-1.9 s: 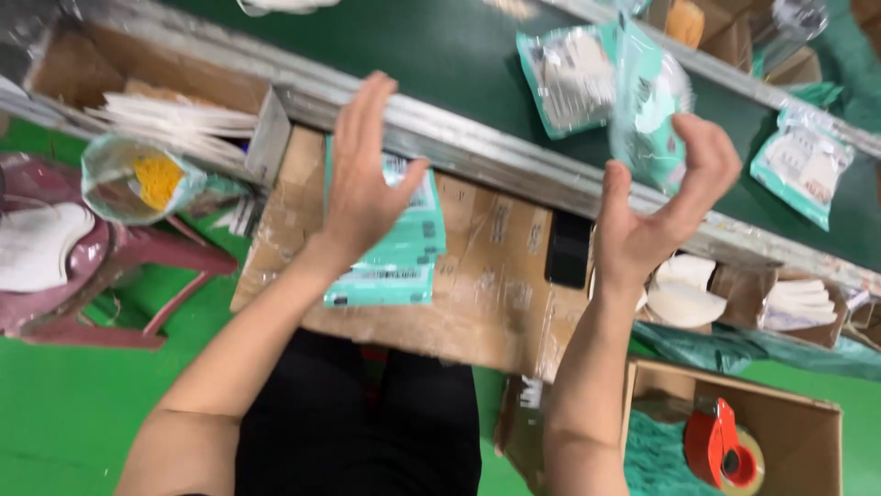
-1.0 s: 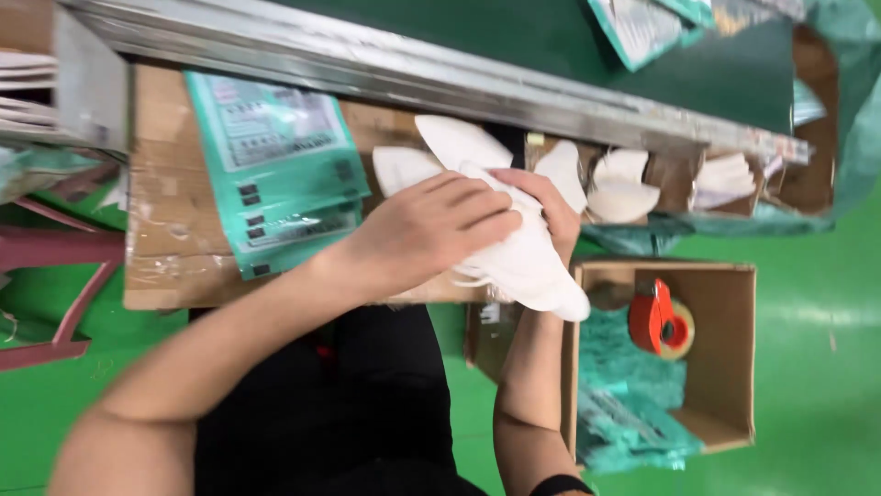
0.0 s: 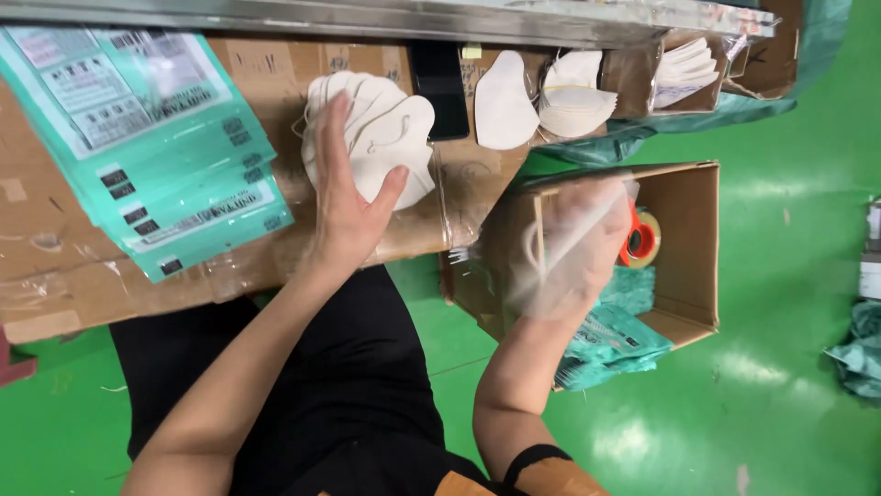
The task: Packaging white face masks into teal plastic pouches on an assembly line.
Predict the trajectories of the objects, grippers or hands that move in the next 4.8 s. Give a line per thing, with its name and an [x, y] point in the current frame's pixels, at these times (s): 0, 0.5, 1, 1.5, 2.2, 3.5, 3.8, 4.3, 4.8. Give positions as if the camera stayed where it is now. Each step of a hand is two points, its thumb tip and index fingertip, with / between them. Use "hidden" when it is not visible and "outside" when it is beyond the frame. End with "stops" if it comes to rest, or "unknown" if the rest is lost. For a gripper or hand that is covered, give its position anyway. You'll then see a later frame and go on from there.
single white mask: [567, 248] [494, 226] [532, 197] [488, 180] [334, 202] [393, 207] [397, 187] [404, 177] [427, 231]
left hand: [397, 171]/[326, 99] [462, 246]/[468, 169] [436, 207]/[450, 199] [312, 203]/[311, 227] [375, 234]/[382, 221] [277, 191]/[294, 169] [287, 182]/[310, 168] [397, 219]/[393, 188] [395, 221]/[401, 200]
right hand: [602, 188]/[596, 186] [517, 212]/[534, 182] [586, 152]/[611, 135] [560, 138]/[564, 141] [383, 239]/[393, 212] [516, 193]/[497, 170] [506, 192]/[486, 172] [491, 200]/[467, 176] [425, 232]/[425, 199]

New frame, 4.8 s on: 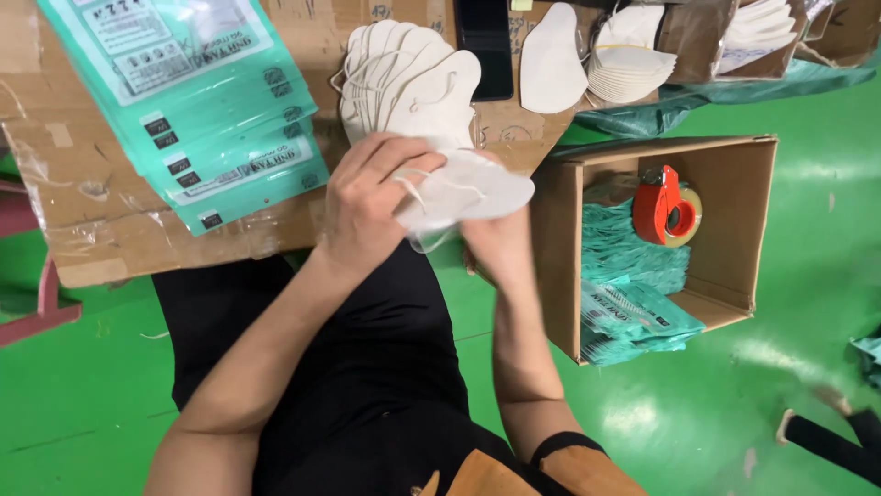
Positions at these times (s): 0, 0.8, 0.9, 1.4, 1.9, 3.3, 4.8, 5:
stack of white masks: [406, 83] [406, 83] [406, 83] [406, 83] [406, 83] [424, 94] [430, 138] [446, 103]
single white mask: [461, 190] [438, 218] [441, 211] [409, 173] [392, 139] [441, 110] hidden hidden
teal mask pouch: [176, 62] [176, 62] [176, 62] [176, 62] [176, 62] [176, 62] [176, 62] [135, 20]
left hand: [429, 177]/[438, 154] [417, 196]/[410, 192] [412, 191]/[409, 196] [362, 149]/[372, 120] [327, 144]/[352, 120] [430, 125]/[373, 81] [401, 159]/[372, 81] [230, 86]/[218, 73]
right hand: [457, 192]/[460, 155] [465, 192]/[465, 192] [467, 187]/[468, 189] [546, 173]/[482, 142] [481, 169]/[480, 162] [456, 131]/[471, 102] [465, 139]/[469, 110] [469, 103]/[459, 81]

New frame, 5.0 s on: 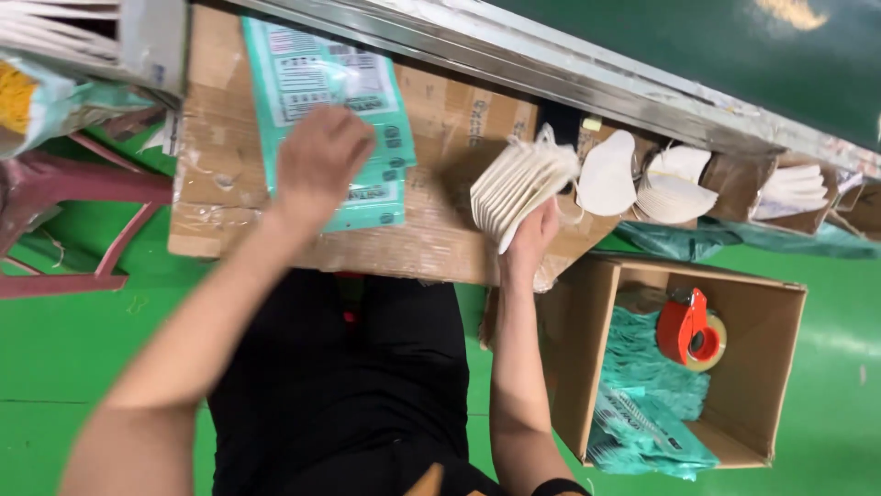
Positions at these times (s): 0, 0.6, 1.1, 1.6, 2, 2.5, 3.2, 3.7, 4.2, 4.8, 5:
stack of white masks: [520, 189] [374, 169] [376, 212] [439, 168] [495, 165] [518, 282] [481, 266] hidden hidden hidden hidden
teal mask pouch: [328, 94] [323, 104] [402, 71] [346, 58] [450, 130] [419, 233] [424, 257] [685, 2] [858, 86] stops
stack of white masks: hidden hidden hidden hidden hidden outside outside outside [546, 206] [491, 225] [502, 216]
left hand: [371, 146]/[368, 136] [355, 146]/[357, 135] [349, 188]/[319, 160] [398, 169]/[383, 150] [471, 282]/[472, 264] [415, 203]/[416, 187] [434, 223]/[438, 218] outside [503, 259]/[529, 141] [468, 239]/[475, 176] [471, 236]/[475, 182]
right hand: [537, 193]/[531, 175] [419, 139]/[422, 128] [443, 165]/[454, 153] [451, 207]/[446, 188] [496, 217]/[507, 200] [543, 244]/[551, 230] [503, 222]/[503, 225] [635, 60]/[692, 19] [523, 220]/[562, 183] [472, 253]/[533, 201] [511, 236]/[525, 217]

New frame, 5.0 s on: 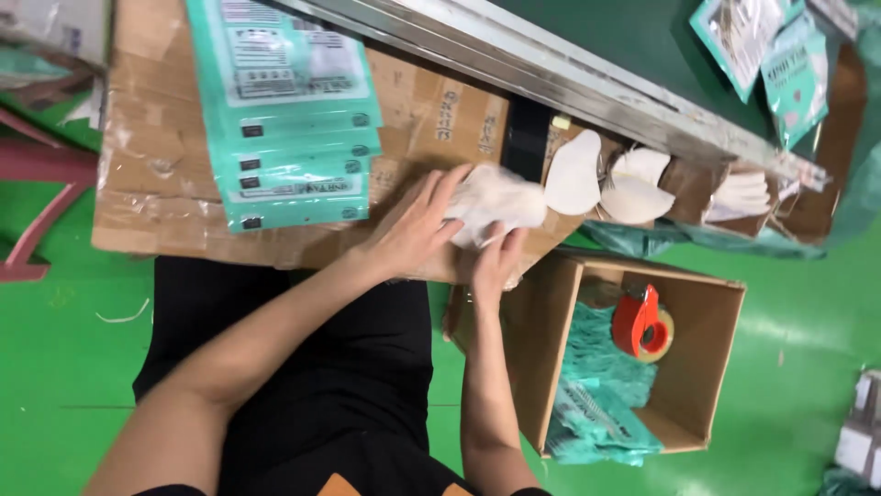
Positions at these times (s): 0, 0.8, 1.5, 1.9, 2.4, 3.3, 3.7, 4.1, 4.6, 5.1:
stack of white masks: [493, 204] [408, 178] [440, 176] [460, 119] [431, 171] [79, 204] outside outside [480, 233] [471, 213]
teal mask pouch: [286, 66] [316, 73] [385, 85] [412, 107] [394, 155] [288, 141] stops
left hand: [462, 225]/[466, 169] [365, 143]/[366, 122] [404, 181]/[386, 140] [425, 222]/[425, 190] [332, 136]/[338, 119] [167, 226]/[159, 198] [71, 304]/[66, 277] [51, 260]/[39, 228] [431, 240]/[416, 146] [441, 233]/[436, 162]
right hand: [499, 223]/[512, 204] [420, 156]/[427, 134] [454, 164]/[487, 148] [455, 193]/[452, 178] [463, 226]/[470, 198] [258, 156]/[245, 93] outside outside [448, 271]/[530, 191] [480, 222]/[480, 196]

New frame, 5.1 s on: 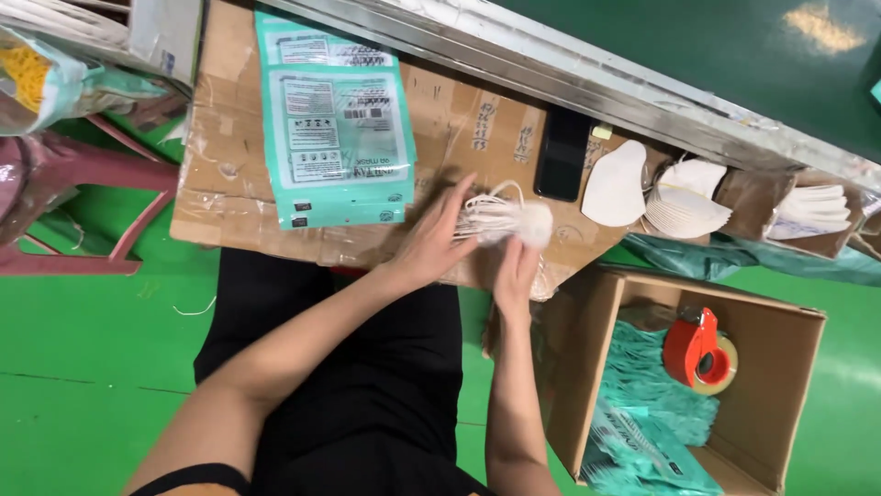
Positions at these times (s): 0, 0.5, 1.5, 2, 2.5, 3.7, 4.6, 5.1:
stack of white masks: [502, 220] [468, 227] [424, 253] [475, 242] [455, 178] [464, 306] [518, 278] hidden
teal mask pouch: [341, 145] [355, 168] [351, 167] [492, 164] [439, 147] [446, 281] [498, 256] [833, 113]
left hand: [475, 240]/[471, 173] [345, 241]/[369, 212] [399, 237]/[406, 220] [446, 259]/[444, 239] [423, 223]/[414, 209] [405, 237]/[405, 216] [513, 254]/[523, 238] [622, 26]/[640, 1]
right hand: [514, 234]/[515, 209] [505, 227]/[505, 203] [449, 236]/[465, 211] [502, 232]/[507, 221] [448, 245]/[438, 228] [568, 261]/[566, 267] [545, 253]/[551, 250] [627, 177]/[664, 153]

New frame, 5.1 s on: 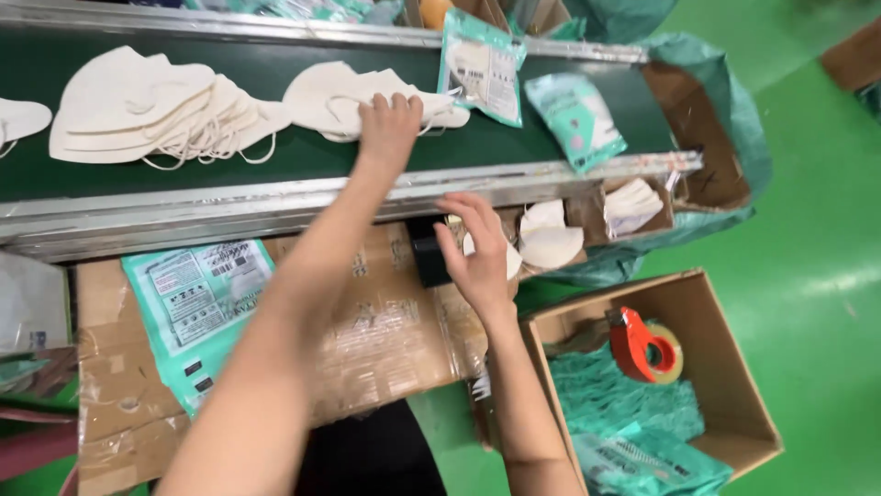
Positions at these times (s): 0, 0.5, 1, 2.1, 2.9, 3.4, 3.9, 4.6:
stack of white masks: [365, 103] [415, 313] [404, 319] [308, 308] [315, 336] [305, 317] [299, 389] [320, 400]
teal mask pouch: [200, 303] [200, 303] [200, 303] [149, 327] [173, 286] [303, 314] [305, 382] [328, 400]
left hand: [404, 123]/[407, 103] [403, 350]/[389, 263] [389, 349]/[359, 279] [220, 353]/[214, 344] [251, 348]/[220, 330] [339, 393]/[336, 376] [238, 376]/[237, 356] [287, 386]/[280, 375]
right hand: [441, 229]/[450, 202] [431, 321]/[431, 290] [374, 347]/[413, 275] [276, 317]/[275, 289] [316, 345]/[324, 317] [370, 342]/[376, 312] [376, 339]/[378, 332] [374, 349]/[373, 342]

